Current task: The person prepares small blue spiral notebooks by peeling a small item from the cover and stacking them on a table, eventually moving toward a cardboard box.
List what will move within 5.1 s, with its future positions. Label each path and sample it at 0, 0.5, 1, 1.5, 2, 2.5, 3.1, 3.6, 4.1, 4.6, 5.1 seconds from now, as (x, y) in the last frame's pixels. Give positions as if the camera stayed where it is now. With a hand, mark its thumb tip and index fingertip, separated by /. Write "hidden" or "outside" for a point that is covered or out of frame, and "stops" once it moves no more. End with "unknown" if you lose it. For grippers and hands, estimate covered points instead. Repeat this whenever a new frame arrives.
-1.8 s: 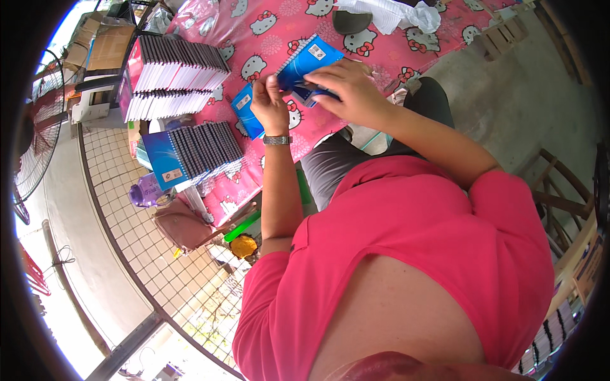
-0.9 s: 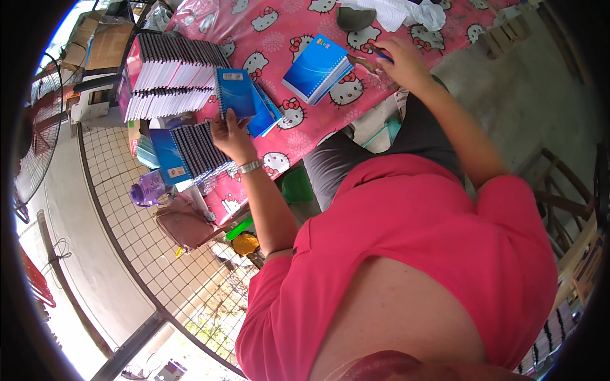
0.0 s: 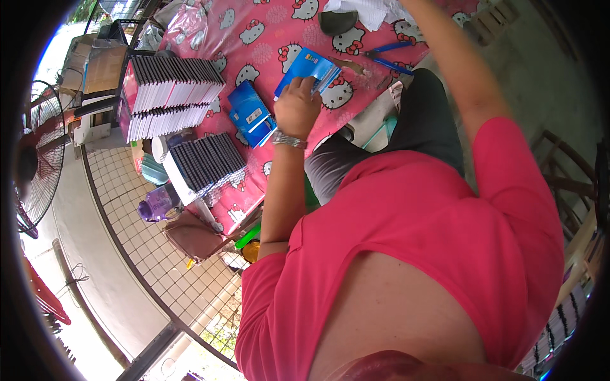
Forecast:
blue-handled pliers: (383, 56) (383, 56) (383, 56) (383, 56) (383, 56) (383, 56) (383, 56) (383, 56) (383, 56) (381, 60) (287, 101)
dark gray-green pad: (338, 22) (338, 22) (338, 22) (338, 22) (333, 14) (308, 73) (295, 70) (290, 73) (275, 73) (336, 27) (336, 27)
small blue spiral notebook: (307, 70) (298, 79) (295, 88) (297, 89) (288, 88) (296, 92) (298, 85) (296, 87) (295, 85) (299, 72) (298, 68)
left hand: (314, 91)/(313, 79) (295, 76)/(291, 63) (302, 83)/(300, 75) (310, 84)/(302, 73) (303, 84)/(297, 75) (311, 89)/(295, 81) (287, 90)/(275, 80) (286, 91)/(274, 84) (280, 89)/(270, 83) (269, 89)/(267, 88) (276, 93)/(271, 91)
right hand: outside (314, 80)/(304, 57) (319, 68)/(306, 64) (314, 79)/(310, 68) (327, 26)/(331, 11) (316, 67)/(301, 69) (306, 64)/(289, 64) (301, 72)/(296, 71) (290, 64)/(283, 71) (386, 70)/(384, 52) (298, 110)/(287, 91)

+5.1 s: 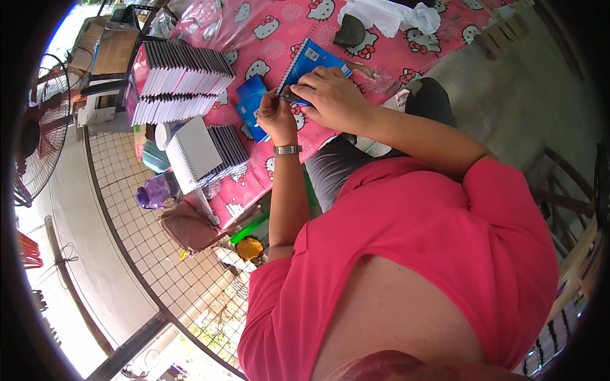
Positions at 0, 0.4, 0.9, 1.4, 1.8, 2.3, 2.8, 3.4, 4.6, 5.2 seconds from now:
blue-handled pliers: (299, 96) (345, 62) (394, 49) stops
dark gray-green pad: (349, 31) (349, 31) (349, 31) (349, 31) (349, 31) (349, 31) (349, 31) (349, 31) (326, 65) (308, 65)
small blue spiral notebook: (309, 67) (261, 80) (252, 104) stops
small blue spiral notebook: hidden (315, 75) (320, 71) (305, 82) (307, 84) (305, 81) (304, 87) (304, 81) (311, 85) (314, 79)
left hand: (285, 90)/(280, 88) (252, 104)/(252, 104) (323, 87)/(313, 76) (299, 86)/(298, 73) (315, 80)/(307, 73) (317, 76)/(308, 68) (321, 83)/(317, 72) (317, 79)/(313, 67) (319, 85)/(306, 77) (304, 82)/(291, 74)
right hand: (306, 109)/(297, 88) (341, 78)/(339, 60) outside (354, 0)/outside (334, 65)/(323, 60) (331, 66)/(322, 63) (333, 77)/(321, 64) (330, 67)/(323, 63) (332, 65)/(318, 66) (322, 71)/(306, 66)

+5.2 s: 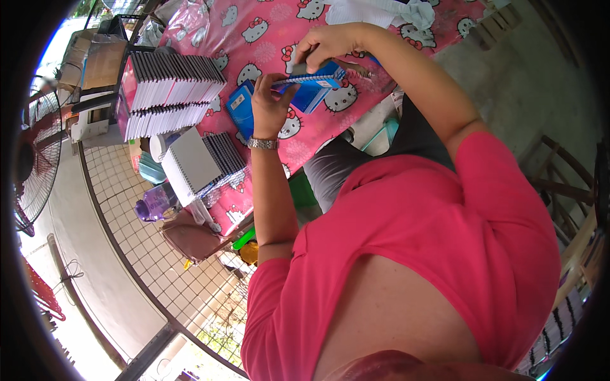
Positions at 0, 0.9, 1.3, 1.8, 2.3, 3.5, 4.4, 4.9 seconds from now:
blue-handled pliers: (372, 58) (349, 81) (337, 94) (288, 105) (385, 60) (394, 61) stops
dark gray-green pad: (300, 68) (347, 36) (353, 33) stops
small blue spiral notebook: (307, 82) (305, 71) (303, 70) (301, 68) (248, 119) (242, 121) stops
small blue spiral notebook: hidden hidden hidden hidden (312, 67) (302, 81) (298, 82) (299, 89)
left hand: (296, 85)/(283, 77) (278, 83)/(274, 80) (280, 84)/(277, 82) (276, 93)/(274, 88) (220, 101)/(221, 97) (295, 79)/(291, 67) (308, 80)/(308, 69) (317, 86)/(313, 73)
right hand: (315, 73)/(298, 68) (357, 55)/(355, 29) (344, 101)/(340, 70) (302, 111)/(287, 90) (386, 64)/(380, 47) outside (325, 65)/(315, 60) (326, 83)/(321, 63)

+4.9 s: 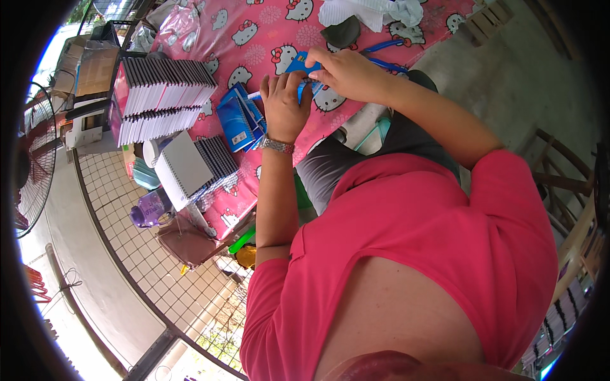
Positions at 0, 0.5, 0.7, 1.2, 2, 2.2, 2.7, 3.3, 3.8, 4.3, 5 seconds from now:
blue-handled pliers: (379, 53) (379, 53) (379, 53) (379, 53) (379, 53) (379, 53) (330, 82) (282, 102) (356, 64) (382, 53) (382, 53)
dark gray-green pad: (341, 32) (332, 34) (308, 69) (303, 67) (287, 64) (324, 32) (333, 28) stops
small blue spiral notebook: (290, 90) (286, 92) (292, 89) (293, 88) (295, 81) (296, 75) (290, 69) (295, 66) (233, 120) stops
small blue spiral notebook: hidden hidden hidden hidden hidden hidden hidden hidden (298, 83) (299, 75) (287, 89)
left hand: (307, 86)/(303, 73) (300, 81)/(290, 74) (307, 87)/(294, 79) (307, 89)/(290, 79) (281, 84)/(271, 77) (271, 79)/(267, 76) (270, 81)/(262, 76) (272, 89)/(270, 85) (228, 136)/(219, 135) (313, 94)/(307, 83) (296, 80)/(290, 76)
right hand: (316, 83)/(310, 63) (326, 46)/(326, 26) (321, 76)/(299, 76) (313, 70)/(293, 69) (296, 73)/(283, 66) (323, 46)/(318, 24) (334, 91)/(328, 65) (288, 109)/(282, 92) (361, 65)/(355, 52) outside (317, 60)/(306, 53)

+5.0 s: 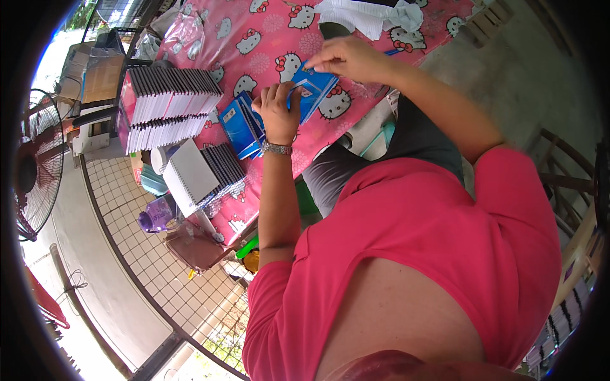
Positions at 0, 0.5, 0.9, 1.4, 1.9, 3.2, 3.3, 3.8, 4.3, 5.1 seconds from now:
blue-handled pliers: (389, 53) (389, 53) (389, 53) (389, 53) (389, 53) (389, 53) (389, 53) (389, 53) (306, 107) (364, 58)
dark gray-green pad: (334, 30) (334, 30) (334, 30) (334, 30) (328, 48) (292, 76) (287, 79) (330, 39) stops
small blue spiral notebook: (292, 97) (293, 102) (293, 101) (296, 105) (293, 108) (298, 96) (296, 95) (298, 83) (295, 81) (238, 139)
left hand: (300, 88)/(293, 84) (301, 96)/(295, 91) (303, 93)/(299, 83) (313, 100)/(309, 90) (305, 103)/(291, 98) (288, 100)/(278, 90) (287, 98)/(276, 89) (274, 92)/(270, 88) (273, 99)/(269, 94) (217, 119)/(219, 108)
right hand: (320, 68)/(309, 62) (317, 90)/(307, 85) (317, 87)/(304, 77) (319, 97)/(308, 81) (336, 59)/(324, 52) (303, 83)/(285, 79) (300, 81)/(278, 85) (328, 49)/(318, 28) (314, 114)/(302, 92) (356, 51)/(349, 35)

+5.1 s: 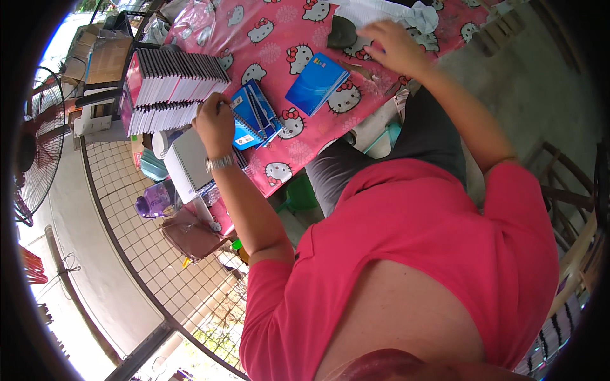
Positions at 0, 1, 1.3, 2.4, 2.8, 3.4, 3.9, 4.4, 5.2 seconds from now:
blue-handled pliers: (379, 54) (405, 42) (405, 42) (405, 42) (405, 42) (405, 42) (405, 42) (405, 42) (304, 98)
dark gray-green pad: (341, 33) (341, 33) (341, 33) (341, 33) (316, 62) (328, 63) (308, 64) (299, 61) (329, 35)
small blue spiral notebook: (243, 129) (245, 115) stops
small blue spiral notebook: (315, 83) (315, 78) (306, 90) (304, 88) (304, 93) (311, 90) (310, 84) (311, 84) (307, 70)
left hand: (222, 107)/(225, 97) (321, 103)/(322, 88) (291, 90)/(296, 78) (320, 85)/(315, 76) (313, 91)/(299, 83) (328, 91)/(308, 79) (304, 85)/(290, 76) (297, 84)/(288, 77) (285, 87)/(284, 86)
right hand: (368, 48)/(362, 32) outside (333, 62)/(320, 55) (321, 79)/(312, 65) (320, 72)/(304, 65) (329, 78)/(316, 75) (308, 68)/(296, 71) (308, 71)/(303, 63) (306, 108)/(298, 89)

